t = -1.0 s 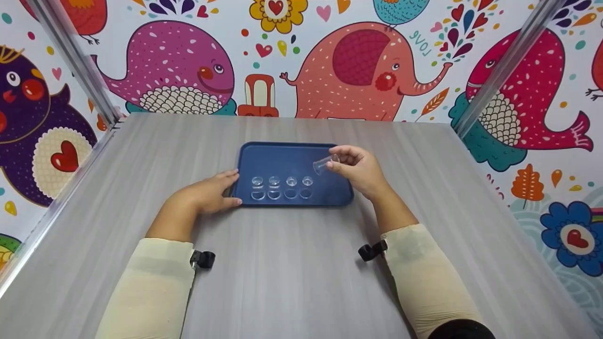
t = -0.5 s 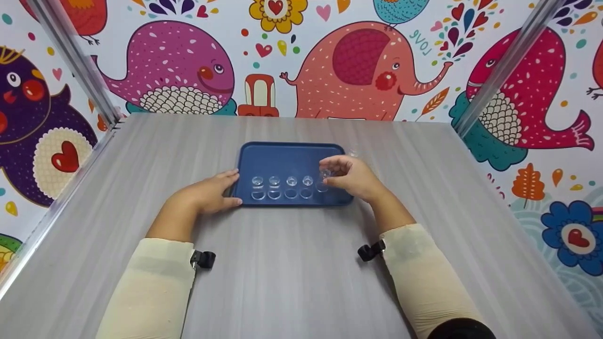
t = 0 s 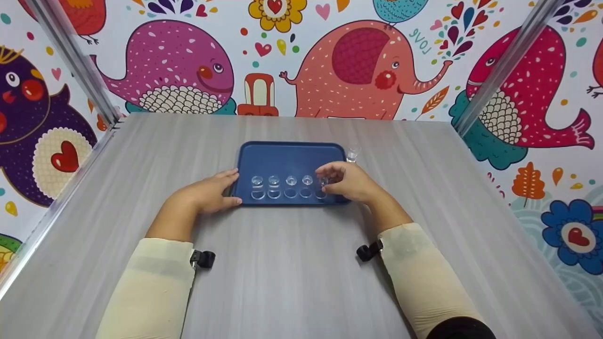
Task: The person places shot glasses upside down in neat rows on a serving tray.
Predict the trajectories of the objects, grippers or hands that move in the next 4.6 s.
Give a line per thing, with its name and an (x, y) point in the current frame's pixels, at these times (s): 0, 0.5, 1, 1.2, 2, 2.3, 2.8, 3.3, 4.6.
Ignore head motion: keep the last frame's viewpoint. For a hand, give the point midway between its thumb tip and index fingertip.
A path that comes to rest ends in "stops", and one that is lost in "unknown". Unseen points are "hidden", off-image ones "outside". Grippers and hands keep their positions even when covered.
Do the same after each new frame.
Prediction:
right hand: (319, 186) (338, 160) (363, 148) (360, 149) (351, 162) (351, 163) (354, 163) (348, 164) unknown

